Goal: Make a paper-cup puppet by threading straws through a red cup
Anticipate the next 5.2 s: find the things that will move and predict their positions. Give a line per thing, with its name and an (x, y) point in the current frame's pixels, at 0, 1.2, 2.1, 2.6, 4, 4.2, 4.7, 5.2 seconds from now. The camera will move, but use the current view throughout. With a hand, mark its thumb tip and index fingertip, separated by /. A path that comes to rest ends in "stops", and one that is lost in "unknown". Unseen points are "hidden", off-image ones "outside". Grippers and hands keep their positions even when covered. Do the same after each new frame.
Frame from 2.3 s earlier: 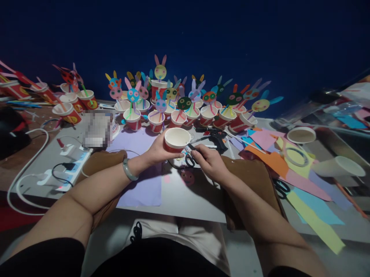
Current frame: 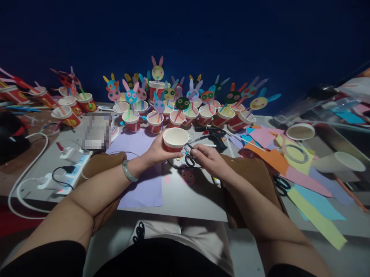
red paper cup: (175, 142) (176, 142) (176, 141) (175, 141) (172, 139) (175, 144) (184, 148) (191, 159)
small dark thread snips: (191, 148) (193, 148) (191, 148) (191, 149) (196, 146) (207, 147) (204, 143) (199, 146)
left hand: (186, 156)/(177, 132) (186, 156)/(178, 131) (187, 157)/(178, 131) (187, 157)/(179, 130) (182, 146)/(179, 133) (180, 146)/(183, 136) (179, 137)/(183, 132) (186, 148)/(185, 149)
right hand: (190, 149)/(194, 157) (190, 151)/(194, 154) (189, 150)/(194, 158) (190, 149)/(194, 158) (192, 150)/(198, 154) (195, 148)/(201, 149) (196, 145)/(201, 150) (194, 141)/(202, 150)

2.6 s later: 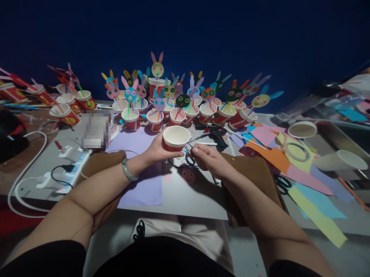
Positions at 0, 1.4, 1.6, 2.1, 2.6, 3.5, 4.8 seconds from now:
red paper cup: (176, 139) (172, 137) (175, 142) (184, 146) (192, 158) (179, 139) (184, 158)
small dark thread snips: (191, 147) (197, 144) (207, 146) (205, 141) (200, 145) (191, 150) (204, 149)
left hand: (187, 155)/(179, 128) (183, 144)/(179, 131) (181, 145)/(184, 134) (179, 136)/(183, 131) (186, 146)/(186, 147) (171, 128)/(169, 132) (187, 149)/(182, 151)
right hand: (191, 148)/(194, 156) (192, 148)/(198, 152) (196, 146)/(202, 148) (197, 143)/(202, 148) (195, 139)/(203, 148) (189, 154)/(190, 157) (191, 151)/(197, 146)

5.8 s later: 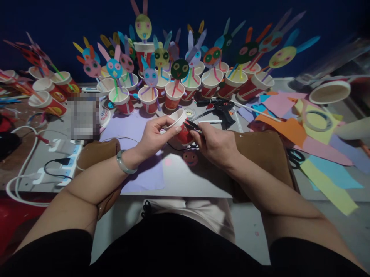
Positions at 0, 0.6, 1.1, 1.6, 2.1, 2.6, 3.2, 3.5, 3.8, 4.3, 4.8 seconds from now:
red paper cup: (181, 129) (182, 131) (183, 132) (182, 134) (180, 138) (178, 144) (178, 147) (176, 152) (173, 158) (171, 162) (170, 164)
small dark thread snips: (193, 127) (192, 127) (193, 127) (194, 127) (194, 128) (192, 133) (193, 135) (193, 139) (192, 146) (191, 151) (191, 152)
left hand: (184, 127)/(178, 130) (185, 127)/(179, 131) (184, 124)/(179, 133) (183, 123)/(176, 131) (182, 125)/(176, 133) (181, 129)/(173, 136) (180, 132)/(174, 138) (179, 137)/(172, 141) (178, 143)/(172, 146) (177, 148)/(172, 151) (177, 149)/(170, 152)
right hand: (190, 132)/(195, 129) (191, 133)/(196, 133) (192, 133)/(197, 134) (193, 131)/(198, 132) (193, 133)/(198, 132) (193, 138)/(197, 136) (194, 139)/(199, 139) (195, 142)/(199, 143) (194, 149)/(200, 150) (193, 154)/(199, 155) (192, 156)/(200, 157)

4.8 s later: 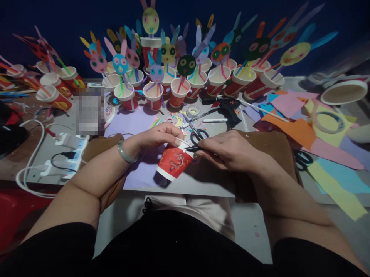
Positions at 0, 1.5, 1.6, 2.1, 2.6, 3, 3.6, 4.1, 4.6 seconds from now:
red paper cup: (175, 161) (188, 128) (189, 128) (186, 128) (186, 132) (188, 129) (190, 128) (191, 128) (192, 143)
small dark thread snips: (195, 149) (200, 130) (201, 130) (200, 134) (201, 135) (199, 132) (198, 130) (209, 125) (208, 121)
left hand: (182, 146)/(175, 149) (188, 121)/(189, 124) (188, 123)/(188, 126) (187, 129)/(187, 130) (188, 131)/(186, 132) (186, 127)/(187, 129) (187, 124)/(187, 127) (188, 122)/(184, 125) (188, 133)/(189, 129)
right hand: (197, 154)/(205, 155) (198, 134)/(200, 136) (197, 134)/(200, 137) (198, 138)/(202, 137) (199, 140)/(201, 141) (198, 135)/(207, 144) (198, 133)/(200, 141) (203, 129)/(206, 135) (199, 128)/(200, 125)

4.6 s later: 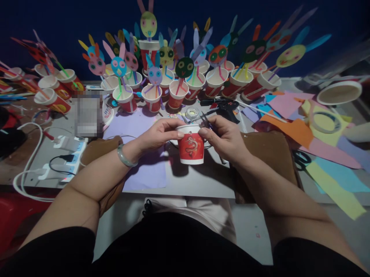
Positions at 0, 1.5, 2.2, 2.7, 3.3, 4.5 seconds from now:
red paper cup: (191, 145) (189, 117) (192, 116) (191, 113) (191, 116) (187, 126)
small dark thread snips: (206, 123) (198, 127) (197, 128) (198, 127) (208, 132) hidden
left hand: (187, 134)/(188, 131) (186, 123)/(177, 128) (189, 126)/(180, 132) (188, 130)/(181, 133) (183, 124)/(182, 124) (175, 107)/(184, 114)
right hand: (198, 130)/(199, 127) (195, 134)/(197, 126) (194, 135)/(196, 127) (195, 134)/(198, 127) (198, 136)/(202, 126) (193, 143)/(191, 143)

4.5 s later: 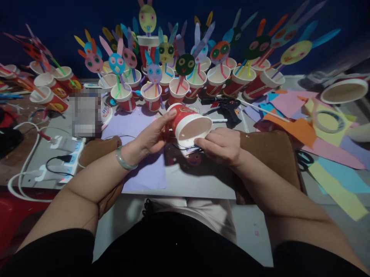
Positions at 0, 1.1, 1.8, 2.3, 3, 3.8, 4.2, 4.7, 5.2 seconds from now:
red paper cup: (187, 125) (178, 119) (182, 124) (183, 126) (183, 124) (183, 124) (184, 127) (187, 129) (183, 125)
small dark thread snips: hidden (193, 134) (193, 138) (193, 139) (193, 139) (204, 135) (198, 141) (199, 144) (198, 141)
left hand: (175, 106)/(185, 113) (171, 105)/(176, 109) (179, 110)/(182, 111) (181, 112)/(185, 113) (180, 110)/(183, 112) (175, 107)/(182, 109) (183, 113)/(184, 115) (190, 119)/(185, 118) (183, 114)/(182, 113)
right hand: (193, 143)/(191, 143) (193, 139)/(193, 136) (195, 142)/(197, 142) (194, 143)/(197, 145) (195, 143)/(196, 145) (196, 139)/(195, 132) (195, 143)/(189, 144) (194, 144)/(188, 139) (196, 143)/(191, 134)

